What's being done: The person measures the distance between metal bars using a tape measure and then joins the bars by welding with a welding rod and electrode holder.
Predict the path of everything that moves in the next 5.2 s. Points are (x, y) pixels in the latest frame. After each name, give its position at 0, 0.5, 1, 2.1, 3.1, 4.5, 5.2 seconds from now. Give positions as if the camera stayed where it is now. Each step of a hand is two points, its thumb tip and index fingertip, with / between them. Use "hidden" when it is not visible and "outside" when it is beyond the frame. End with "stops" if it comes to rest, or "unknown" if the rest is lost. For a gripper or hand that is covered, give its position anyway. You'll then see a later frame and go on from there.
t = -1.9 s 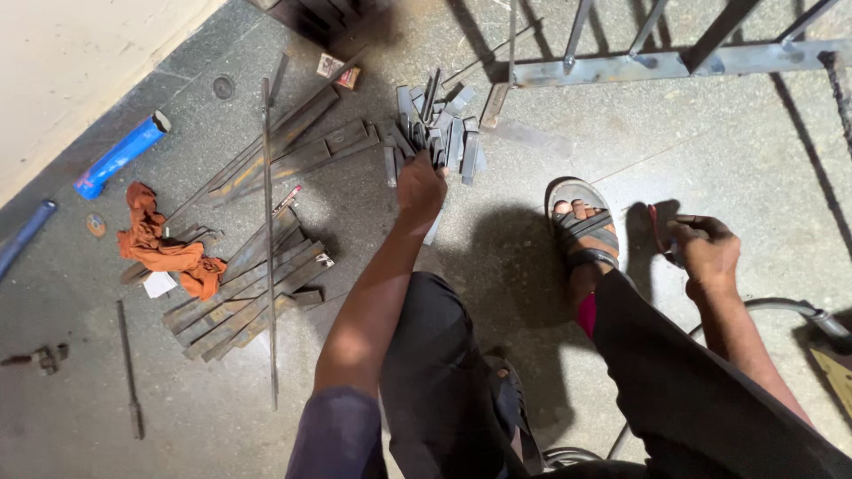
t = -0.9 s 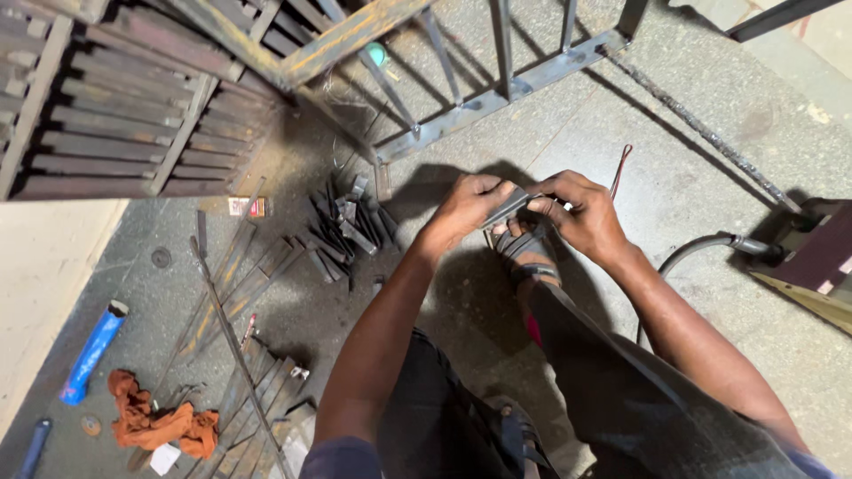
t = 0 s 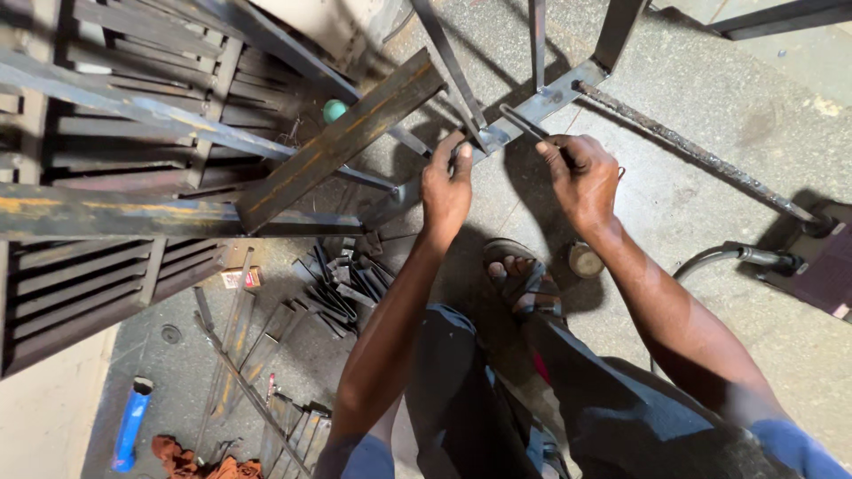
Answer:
left hand: (467, 150)/(459, 135) (449, 128)/(459, 120) (445, 112)/(459, 108) (523, 100)/(514, 95) (519, 100)/(515, 94) (521, 104)/(514, 87) (526, 102)/(523, 87)
right hand: (543, 148)/(551, 148) (511, 167)/(521, 159) (512, 166)/(522, 162) (505, 164)/(515, 166) (517, 157)/(523, 166) (569, 228)/(580, 217) (564, 284)/(589, 241)

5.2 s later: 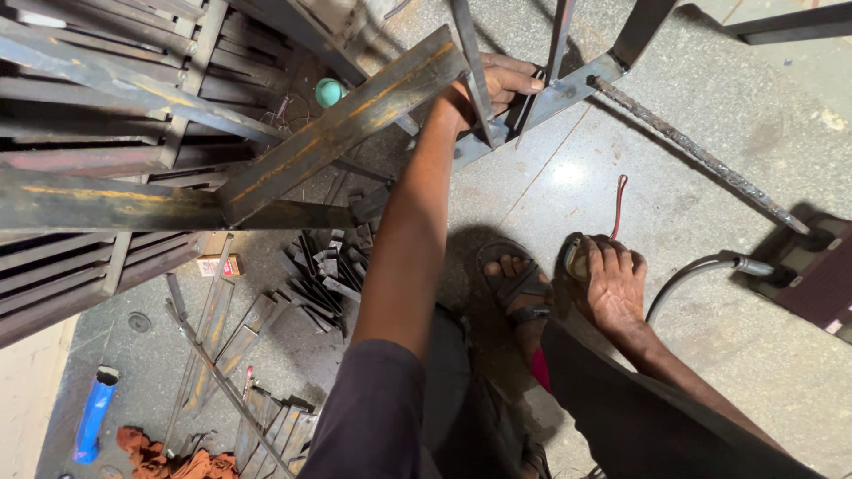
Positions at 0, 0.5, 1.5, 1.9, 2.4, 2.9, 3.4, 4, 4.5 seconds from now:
U-shaped flat metal clip: (527, 101) (529, 102) (527, 96) (526, 99) (521, 94) (497, 87) (478, 94) (493, 96) (485, 91)
blue tape measure with red strap: (579, 258) (573, 252) (751, 477) outside (568, 223) (597, 228) stops
long ribbed steel rod: (700, 156) (700, 156) (700, 156) (700, 156) (700, 156) (700, 156) (703, 169) (720, 180) (729, 169)
left hand: (537, 88)/(532, 69) (536, 89)/(533, 71) (538, 83)/(533, 68) (536, 86)/(528, 61) (534, 64)/(527, 59) (490, 46)/(484, 18) (470, 61)/(460, 38) (440, 63)/(447, 45) (468, 63)/(455, 41)
right hand: (562, 281)/(590, 237) (569, 270)/(587, 234) outside outside (558, 224)/(562, 207) (593, 181)/(607, 175) (620, 130)/(642, 122) (660, 146)/(657, 137) (670, 132)/(673, 130)

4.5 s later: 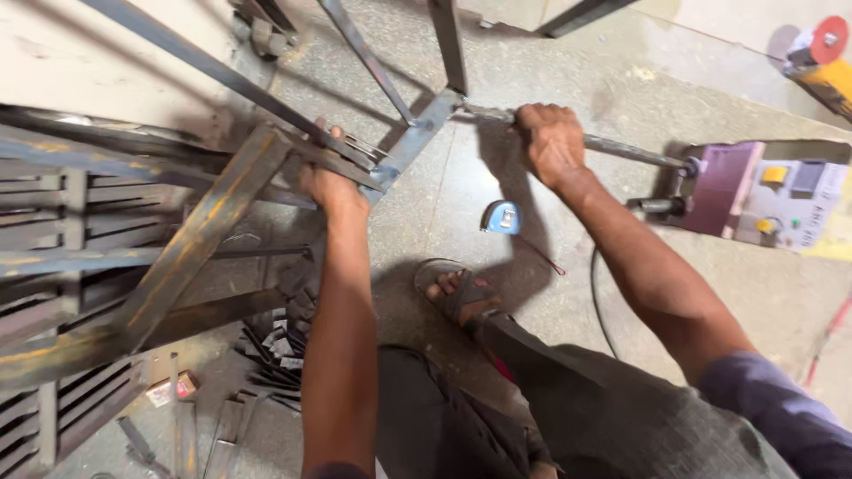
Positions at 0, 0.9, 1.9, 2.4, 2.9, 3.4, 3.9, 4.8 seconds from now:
U-shaped flat metal clip: (362, 149) (373, 153) (376, 155) (379, 156) (379, 156) (367, 154) (389, 140) hidden
long ribbed steel rod: (575, 137) (580, 135) (580, 135) (582, 135) (581, 135) (580, 126) (834, 186) (834, 186)
left hand: (337, 133)/(320, 120) (344, 139)/(326, 128) (343, 137)/(328, 127) (343, 137)/(331, 126) (344, 136)/(329, 125) (318, 144)/(321, 143) (350, 117)/(346, 103) outside
right hand: (520, 126)/(522, 124) (522, 119)/(525, 114) (519, 121)/(527, 119) (522, 116)/(528, 114) (518, 124)/(526, 113) (517, 125)/(529, 92) (412, 170)/(414, 143) (530, 334)/(529, 331)

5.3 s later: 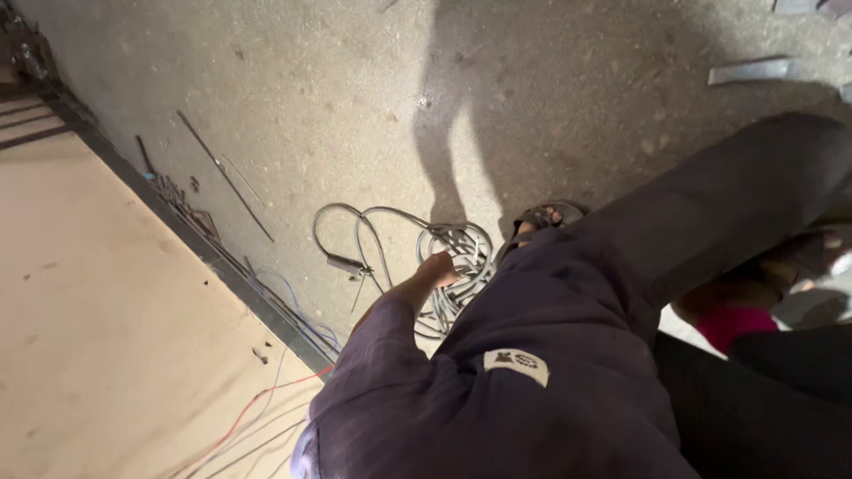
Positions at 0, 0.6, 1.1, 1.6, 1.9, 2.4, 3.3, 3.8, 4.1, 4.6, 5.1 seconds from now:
electrode holder with welding rod: (346, 265) (346, 265) (346, 265) (346, 265) outside outside (726, 183) (743, 138) (738, 140) outside outside
gray welding cable: (450, 266) (691, 470) outside (576, 435) (589, 417) (613, 457) outside outside outside outside outside
left hand: (459, 273)/(446, 266) (432, 227)/(428, 218) (490, 227)/(486, 208) (486, 215)/(464, 176) (475, 200)/(452, 167) (482, 173)/(452, 136) (520, 166)/(488, 120) (517, 160)/(480, 120) (523, 166)/(546, 135) (528, 148)/(486, 118) (527, 147)/(483, 120)
right hand: (608, 257)/(609, 255) (699, 412)/(698, 408) outside outside outside outside (820, 78)/(792, 96) (736, 166)/(770, 157) (731, 167)/(765, 141) (778, 112)/outside (811, 53)/outside

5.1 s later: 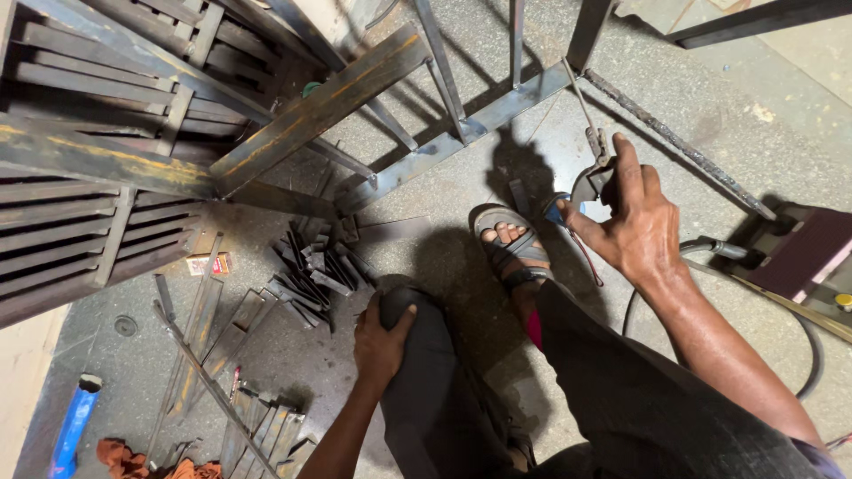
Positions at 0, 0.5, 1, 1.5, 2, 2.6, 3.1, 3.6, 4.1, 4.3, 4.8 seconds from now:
electrode holder with welding rod: (602, 173) (588, 167) (591, 163) (605, 166) (598, 175) (601, 172) (664, 189) (706, 186) (687, 175) (660, 184) (633, 169)
gray welding cable: (805, 326) (797, 324) (801, 320) (810, 326) (805, 322) (780, 316) (823, 336) outside (839, 318) (838, 325) outside
right hand: (565, 210)/(626, 133) (568, 207)/(626, 123) (569, 202)/(628, 117) (568, 205)/(630, 116) (570, 209)/(634, 123) (576, 205)/(642, 118) (609, 210)/(691, 146) (611, 212)/(684, 163) (618, 198)/(663, 152) (601, 209)/(673, 156) (575, 197)/(651, 132)

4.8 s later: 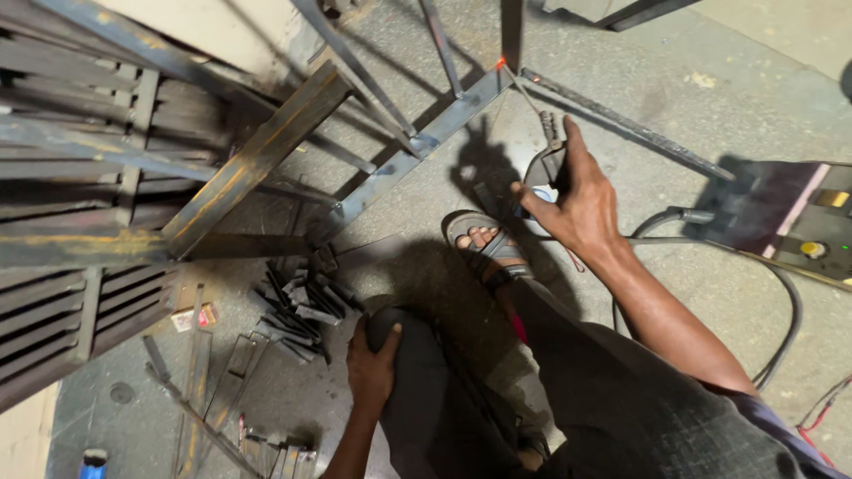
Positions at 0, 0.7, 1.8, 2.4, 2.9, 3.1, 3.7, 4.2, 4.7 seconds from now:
U-shaped flat metal clip: (485, 198) (485, 198) (485, 198) (485, 198) (485, 198) (485, 198) (471, 187) (486, 123) (470, 79)
electrode holder with welding rod: (551, 162) (514, 169) (564, 249) (576, 205) (584, 206) stops
gray welding cable: (793, 295) (788, 330) (785, 312) (787, 298) (776, 281) stops
left hand: (398, 326)/(362, 314) (388, 334)/(357, 318) (392, 335)/(357, 321) (389, 335)/(354, 321) (385, 336)/(351, 322) (386, 335)/(351, 322) (386, 327)/(365, 319) (447, 118)/(423, 94) (384, 15)/(397, 21)
right hand: (520, 191)/(575, 117) (513, 197)/(572, 121) (557, 263)/(585, 239) (556, 215)/(602, 202) (562, 213)/(615, 203) (560, 215)/(609, 204) (482, 218)/(493, 194) (483, 151)/(509, 137) (476, 113)/(496, 89)

